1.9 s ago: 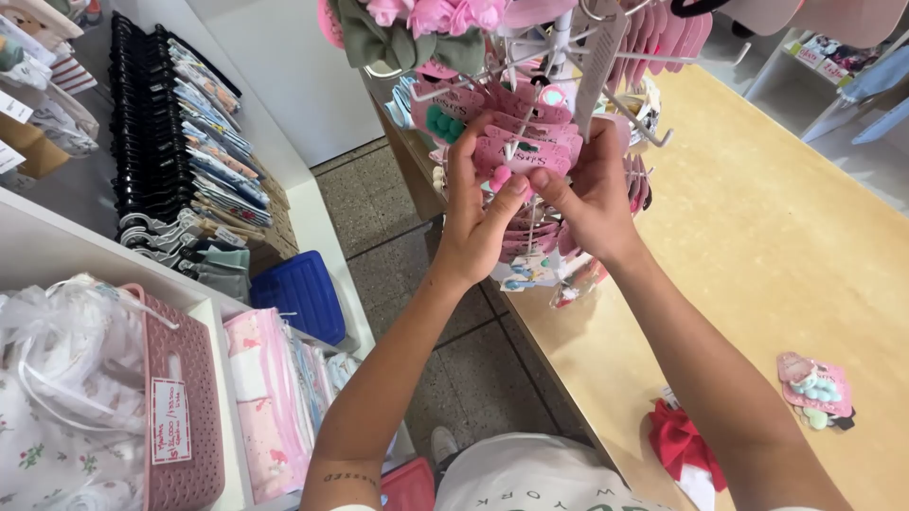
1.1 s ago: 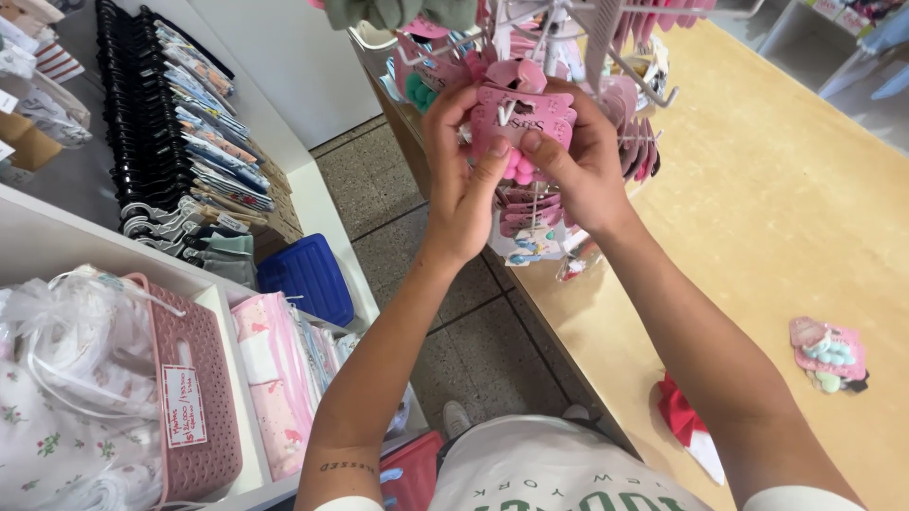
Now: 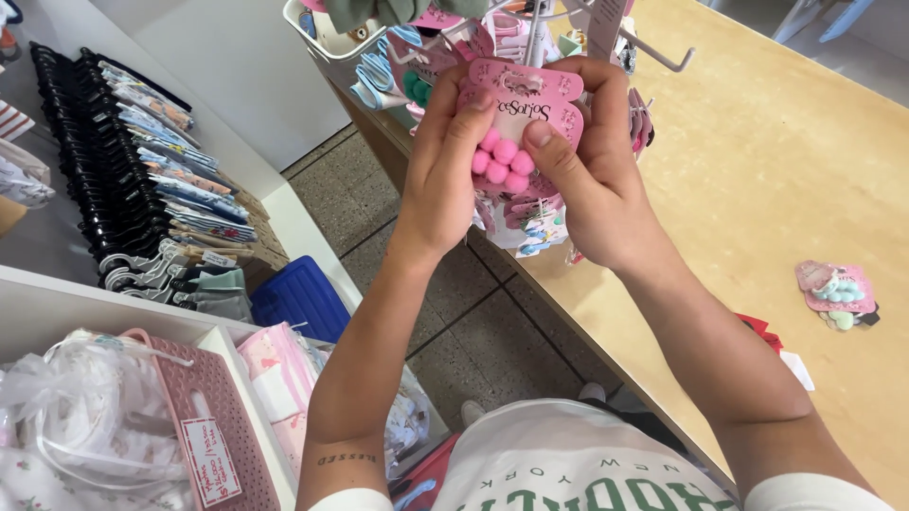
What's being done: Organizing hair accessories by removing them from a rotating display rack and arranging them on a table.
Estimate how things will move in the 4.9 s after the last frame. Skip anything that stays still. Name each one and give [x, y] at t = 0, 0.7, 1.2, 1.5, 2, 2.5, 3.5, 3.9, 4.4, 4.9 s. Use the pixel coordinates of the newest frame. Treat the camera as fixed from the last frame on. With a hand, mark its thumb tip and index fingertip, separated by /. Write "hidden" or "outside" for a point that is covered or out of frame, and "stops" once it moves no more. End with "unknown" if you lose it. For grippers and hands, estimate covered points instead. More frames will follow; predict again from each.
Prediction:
stack of pink cards with pink pompom clips: [517, 125] [531, 311] [654, 326] [678, 336] stops
bunch of red and white hair bows: [767, 341] [767, 341] [810, 382] [830, 398] [810, 399] [799, 401] [810, 414] stops
pile of pink cards with pale blue and assorted clips: [837, 292] [837, 292] [837, 292] [837, 292] [855, 272] [886, 265] [865, 255] [824, 263] [831, 270] [805, 264]
left hand: [483, 98]/[508, 91] [522, 281]/[517, 264] [656, 306]/[662, 296] [681, 316]/[686, 300] [680, 312]/[682, 308] [674, 309]/[678, 305] stops
right hand: [541, 127]/[551, 83] [652, 312]/[603, 252] [715, 354]/[721, 353] [773, 367]/[774, 352] [837, 289]/[836, 282] [782, 414]/[776, 359] [846, 257]/[874, 247] [814, 268]/[823, 264] [853, 272]/[867, 292] [822, 274]/[824, 264]

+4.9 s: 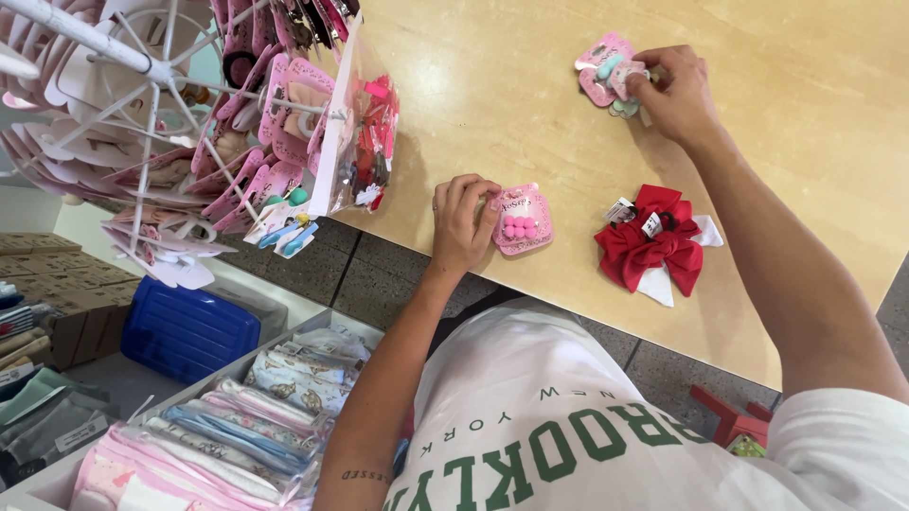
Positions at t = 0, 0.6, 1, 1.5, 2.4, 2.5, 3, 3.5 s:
stack of pink cards with pink pompom clips: [521, 219] [521, 219] [521, 219] [521, 219] [521, 219] [521, 219] [521, 221] [479, 200]
pile of pink cards with pale blue and assorted clips: [614, 75] [597, 71] [593, 70] [602, 68] [598, 74] [597, 74] [581, 76] [509, 81]
left hand: [495, 203]/[498, 192] [493, 205]/[497, 192] [491, 205]/[494, 190] [492, 205]/[495, 190] [492, 205]/[495, 191] [491, 205]/[494, 191] [541, 250]/[530, 203] [490, 227]/[478, 182]
right hand: [633, 78]/[634, 63] [612, 50]/[615, 61] [575, 92]/[598, 31] [606, 98]/[605, 32] [589, 96]/[606, 32] [588, 109]/[602, 33] [574, 97]/[569, 51] [503, 107]/[494, 63]

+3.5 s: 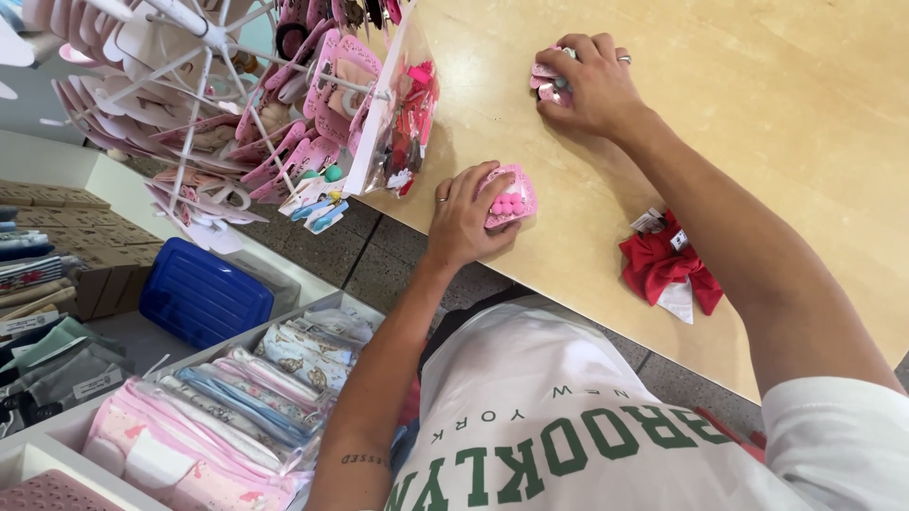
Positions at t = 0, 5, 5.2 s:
white wire rotating display rack: [213, 37] outside outside
left hand: [518, 223]/[511, 176] outside [85, 233]/outside

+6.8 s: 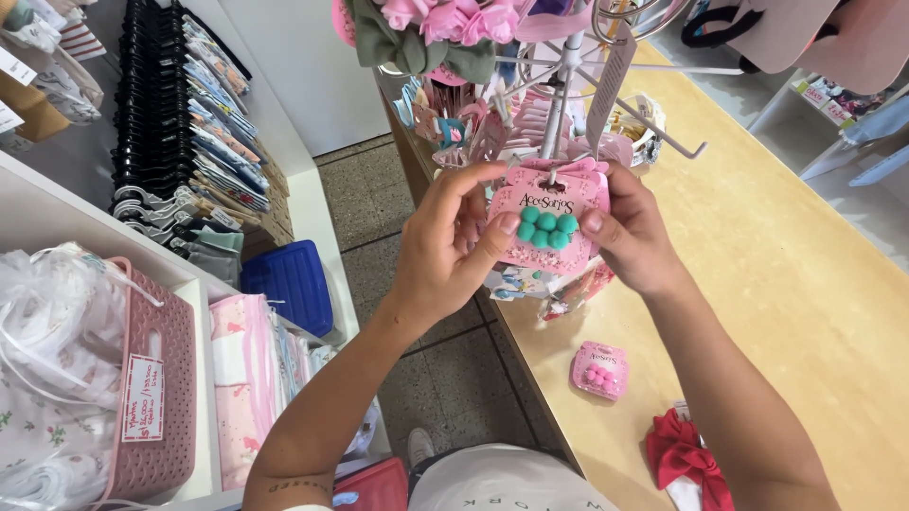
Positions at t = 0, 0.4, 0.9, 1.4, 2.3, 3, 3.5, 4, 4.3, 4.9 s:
stack of pink cards with green and purple pompom clips: [547, 220] [549, 219] [555, 218] [534, 349] [645, 460] [683, 480] [692, 474] stops
bunch of red and white hair bows: [685, 457] [685, 457] [685, 457] [685, 457] [745, 438] [800, 407] [812, 412] [812, 412] [799, 409] [762, 393]
pile of pink cards with pale blue and assorted clips: [695, 335] [695, 335] [695, 335] [695, 335] [695, 335] [695, 335] [695, 335] [695, 335] [695, 335] [661, 330]
left hand: [508, 216]/[498, 165] [512, 206]/[529, 151] [512, 198]/[542, 135] [502, 339]/[514, 304] [629, 456]/[645, 427] [670, 464]/[677, 458] [660, 471]/[675, 455] [628, 461]/[639, 440] [707, 383]/[722, 367] [652, 351]/[669, 342]
right hand: [579, 216]/[568, 175] [594, 217]/[569, 174] [621, 206]/[577, 161] [563, 354]/[548, 308] [694, 434]/[710, 415] [768, 416]/[793, 393] [727, 412]/[727, 394] [725, 378]/[725, 365] [802, 409]/[827, 399] [749, 401]/[772, 386]

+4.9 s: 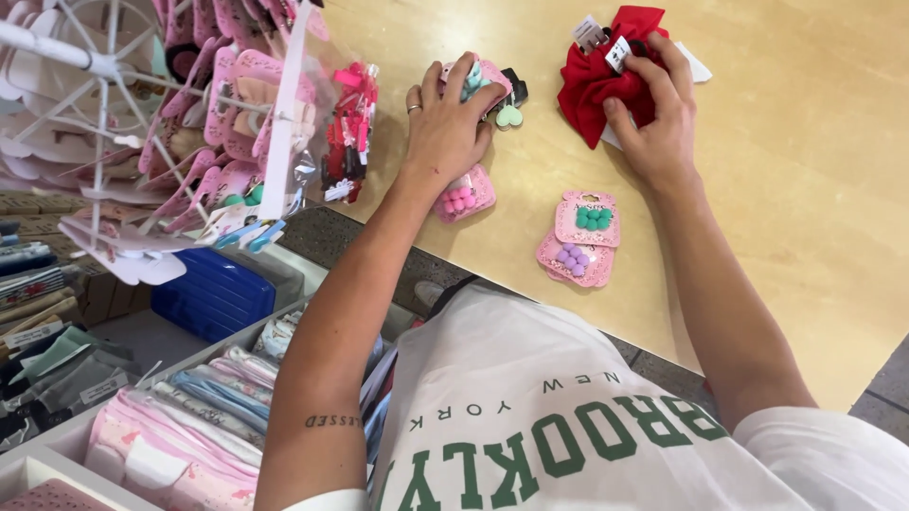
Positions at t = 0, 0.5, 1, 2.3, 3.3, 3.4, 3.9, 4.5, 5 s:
bunch of red and white hair bows: [621, 77] [608, 67] [605, 67] stops
pile of pink cards with pale blue and assorted clips: [483, 88] [483, 84] [475, 92] [461, 92] [474, 92] [479, 98] [478, 103] [479, 108] [456, 113]
left hand: [492, 120]/[502, 92] [506, 119]/[522, 80] [492, 119]/[507, 80] [487, 172]/[465, 110] [483, 123]/[466, 61] [486, 131]/[473, 72] [482, 135]/[473, 85] [483, 141]/[475, 87] [499, 196]/[490, 157]
right hand: [611, 99]/[626, 61] [599, 81]/[613, 46] [633, 94]/[655, 53] [618, 174]/[619, 149] [620, 164]/[620, 152] [619, 164]/[620, 152] [617, 164]/[619, 153] [612, 164]/[616, 146] [593, 140]/[606, 118]

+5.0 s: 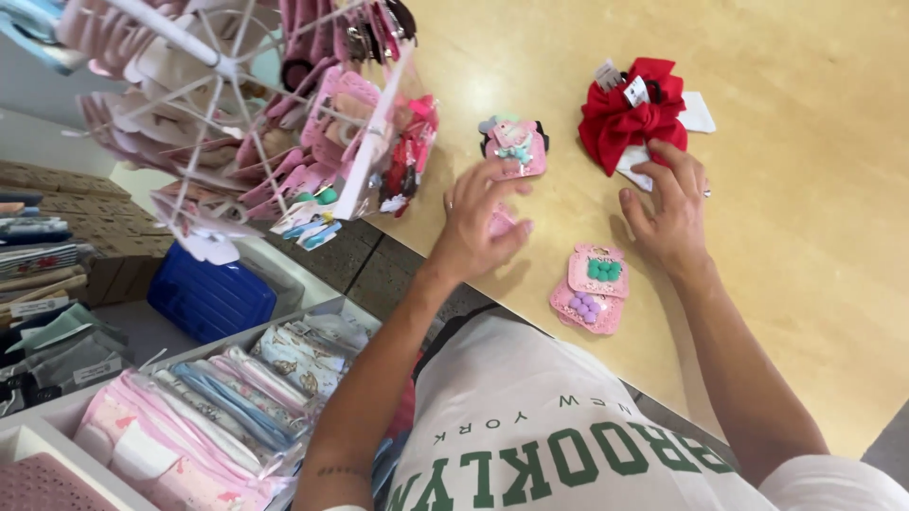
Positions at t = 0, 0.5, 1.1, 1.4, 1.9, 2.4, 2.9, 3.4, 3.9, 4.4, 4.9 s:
white wire rotating display rack: [227, 67] [227, 67] outside outside outside [102, 2] [100, 16] outside outside stops
stack of pink cards with white bow clips: hidden outside outside outside outside outside outside outside [117, 86] [148, 95] [184, 122]
left hand: [532, 227]/[528, 192] [384, 361]/[376, 325] [75, 255]/[19, 160] [95, 249]/outside [86, 193]/outside outside outside outside outside [57, 191]/outside [65, 197]/outside
right hand: [619, 189]/[632, 172] [581, 170]/[578, 160] [421, 267]/[415, 273] [424, 267]/[421, 271] [413, 229]/[404, 233] [409, 257]/[400, 264] [416, 258]/[413, 261] [425, 259]/[422, 261] [428, 267]/[426, 268] [409, 271]/[395, 267] [362, 230]/[325, 142]

